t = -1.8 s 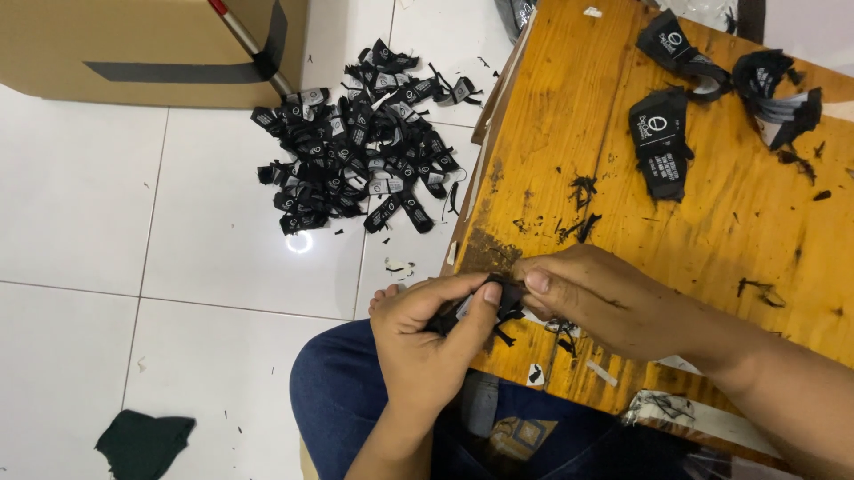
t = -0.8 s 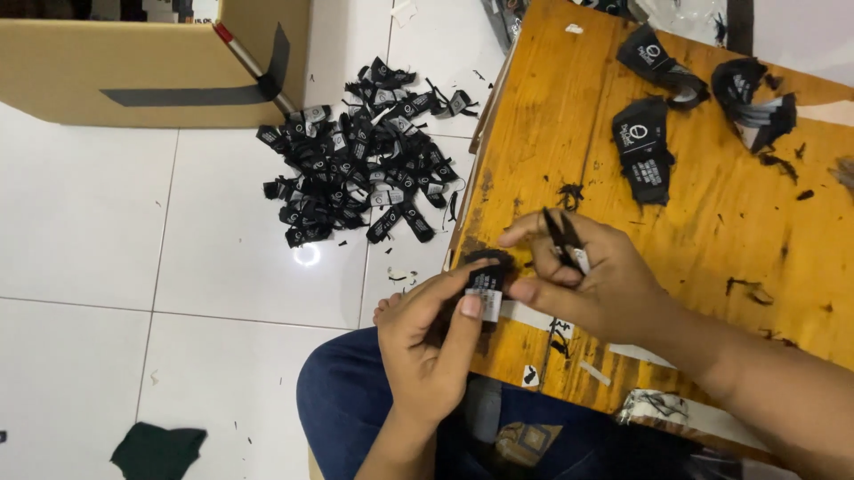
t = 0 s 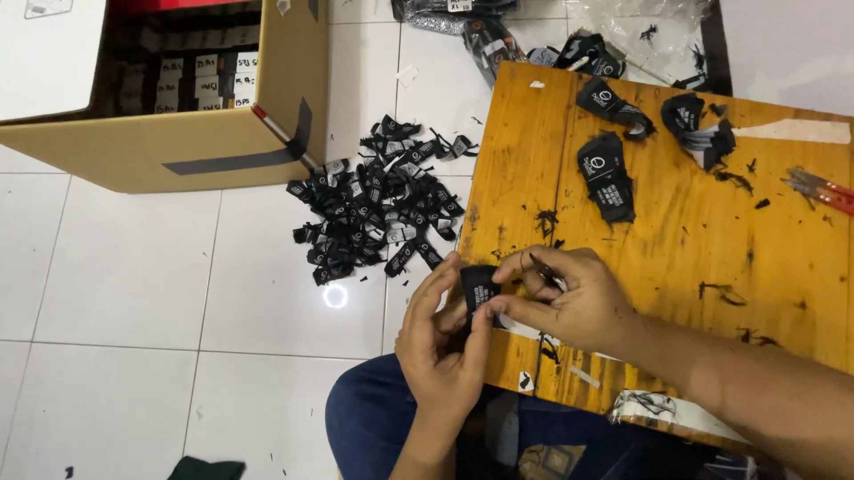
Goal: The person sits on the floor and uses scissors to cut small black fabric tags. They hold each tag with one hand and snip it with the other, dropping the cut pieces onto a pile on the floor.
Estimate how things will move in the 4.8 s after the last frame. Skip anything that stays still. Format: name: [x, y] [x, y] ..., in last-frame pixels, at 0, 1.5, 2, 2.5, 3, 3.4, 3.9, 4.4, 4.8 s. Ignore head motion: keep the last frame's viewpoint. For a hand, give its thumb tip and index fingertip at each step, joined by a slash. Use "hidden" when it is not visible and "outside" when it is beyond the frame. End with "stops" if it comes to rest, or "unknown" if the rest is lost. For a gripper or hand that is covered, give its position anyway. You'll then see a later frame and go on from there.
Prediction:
black fabric tag with white label: [479, 293] [478, 306] [475, 310] [475, 306] [461, 307] stops
small black thread snips: [548, 273] [540, 272] [539, 275] [570, 220] [496, 298] stops
left hand: [485, 306]/[456, 273] [483, 309]/[477, 308] [487, 313]/[486, 305] [484, 308]/[483, 304] [467, 307]/[468, 298] [469, 305]/[466, 309] stops
right hand: [498, 306]/[499, 279] [499, 300]/[494, 298] [502, 297]/[500, 303] [543, 237]/[547, 250] [492, 293]/[500, 331] [493, 295]/[516, 330] [493, 293]/[517, 330] [494, 293]/[524, 327] [495, 295]/[528, 325]

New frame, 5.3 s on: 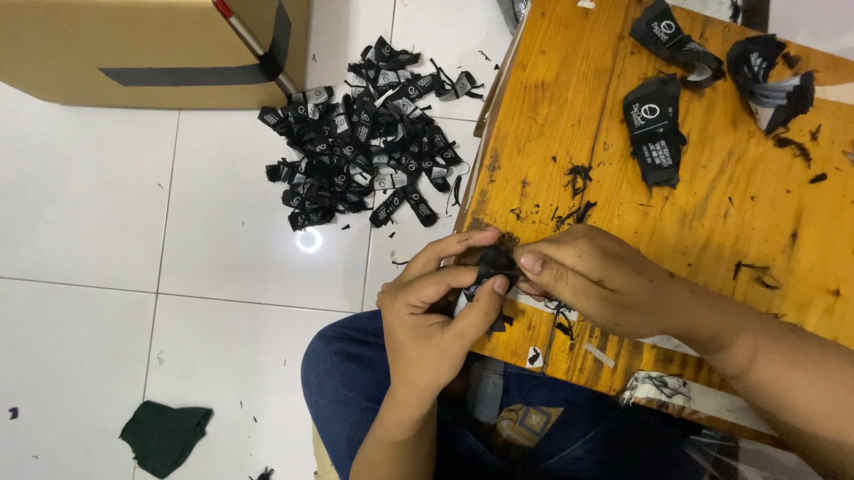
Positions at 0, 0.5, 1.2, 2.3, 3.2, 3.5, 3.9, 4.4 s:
small black thread snips: [519, 272] [519, 274] [521, 275] [568, 240] [589, 266] [594, 265] [589, 256] [587, 248]
left hand: [502, 277]/[505, 275] [506, 278]/[506, 273] [511, 282]/[509, 280] [512, 283]/[508, 252] [503, 273]/[482, 254] [506, 276]/[502, 259] [510, 279]/[516, 264] [512, 279]/[515, 269]
right hand: [523, 264]/[546, 306] [519, 266]/[554, 304] [517, 265]/[550, 306] [513, 278]/[510, 259] [517, 269]/[518, 261] [518, 279]/[522, 258] [518, 281]/[527, 271] [538, 253]/[542, 268]

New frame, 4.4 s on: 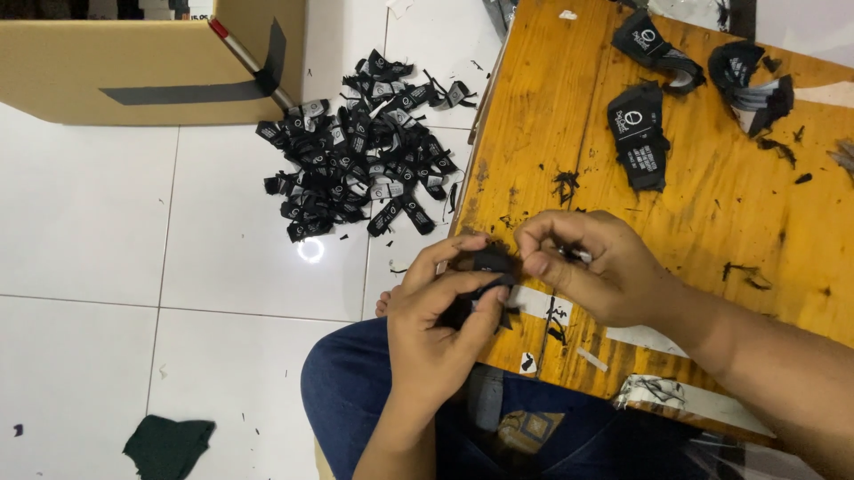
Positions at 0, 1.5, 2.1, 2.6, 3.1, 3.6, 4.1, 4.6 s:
black fabric tag with white label: [487, 283] [466, 282] stops
small black thread snips: [572, 253] [505, 265] stops
left hand: [499, 286]/[502, 276] [474, 277]/[472, 275] stops
right hand: [525, 260]/[530, 274] [512, 259]/[541, 296] stops

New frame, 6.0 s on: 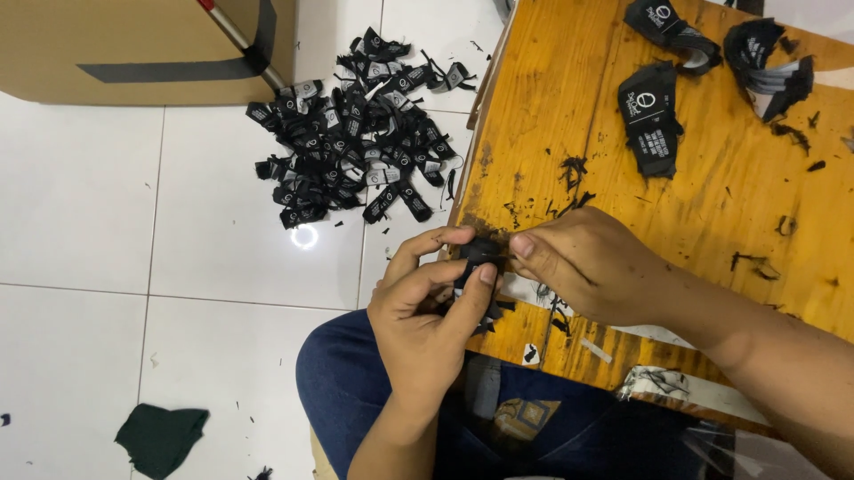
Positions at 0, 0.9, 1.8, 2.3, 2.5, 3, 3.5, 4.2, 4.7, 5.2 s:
small black thread snips: [512, 257] [513, 257] [515, 257] [517, 258] [516, 257] [517, 259] [518, 259] [518, 259] [579, 222] [587, 256]
left hand: [488, 269]/[482, 268] [488, 269]/[484, 270] [494, 271]/[489, 267] [498, 275]/[487, 269] [496, 273]/[488, 265] [497, 273]/[490, 267] [500, 274]/[491, 265] [500, 274]/[490, 268] [470, 269]/[485, 274] [491, 270]/[476, 238]
right hand: [515, 245]/[544, 286] [518, 244]/[549, 287] [517, 244]/[547, 286] [519, 245]/[547, 291] [518, 246]/[544, 290] [515, 247]/[548, 288] [517, 247]/[550, 289] [516, 247]/[549, 288] [525, 275]/[515, 235] [518, 293]/[513, 282]

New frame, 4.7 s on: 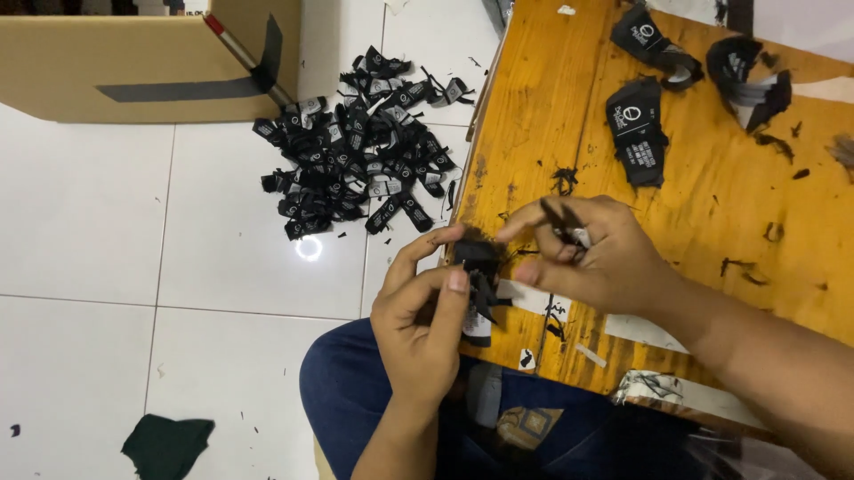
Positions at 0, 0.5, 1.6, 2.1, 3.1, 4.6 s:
black fabric tag with white label: [479, 287] [479, 270] [487, 270] [495, 283] [494, 287] [502, 295]
small black thread snips: [566, 228] [573, 260] [575, 218] [560, 238] [553, 231] [550, 234]
left hand: [461, 273]/[477, 278] [481, 274]/[466, 244] [483, 272]/[476, 259] [493, 276]/[483, 248] [488, 275]/[488, 271] [497, 278]/[500, 268]
right hand: [516, 279]/[506, 241] [508, 296]/[504, 286] [508, 260]/[511, 217] [499, 274]/[501, 257] [510, 260]/[503, 254] [501, 261]/[497, 264]

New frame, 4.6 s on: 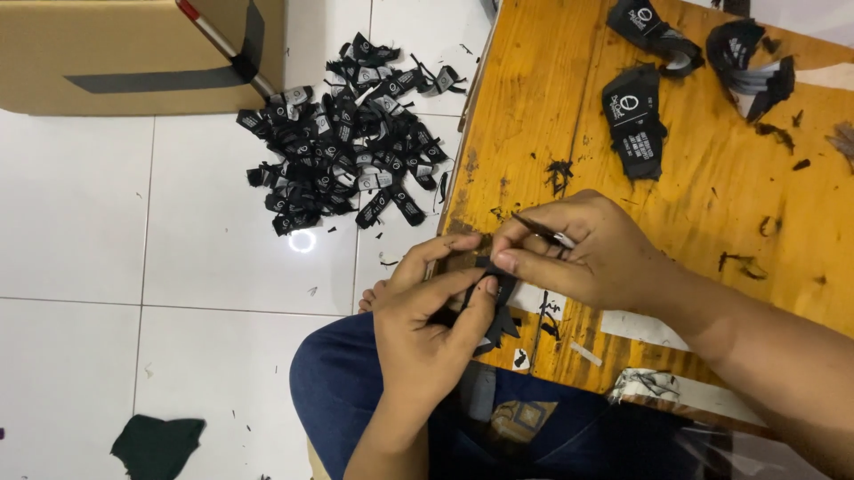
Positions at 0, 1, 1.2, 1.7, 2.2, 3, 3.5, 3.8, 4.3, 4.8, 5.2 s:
black fabric tag with white label: [496, 297] [484, 299] [484, 300] [486, 302] [487, 301] [469, 292] [471, 299] stops
small black thread snips: [546, 233] [499, 261] [498, 263] [499, 262] [498, 262] [501, 258] [499, 259] stops
left hand: [491, 280]/[494, 270] [468, 274]/[471, 260] [470, 273]/[474, 264] [472, 275]/[476, 265] [473, 276]/[477, 266] [471, 274]/[455, 261] stops
right hand: [495, 262]/[491, 264] [504, 252]/[499, 287] [503, 252]/[500, 287] [504, 250]/[507, 287] [502, 248]/[518, 290] [506, 247]/[513, 291] [502, 245]/[518, 292] [501, 245]/[518, 293] [499, 245]/[526, 292] [499, 247]/[522, 294] [499, 250]/[535, 291]

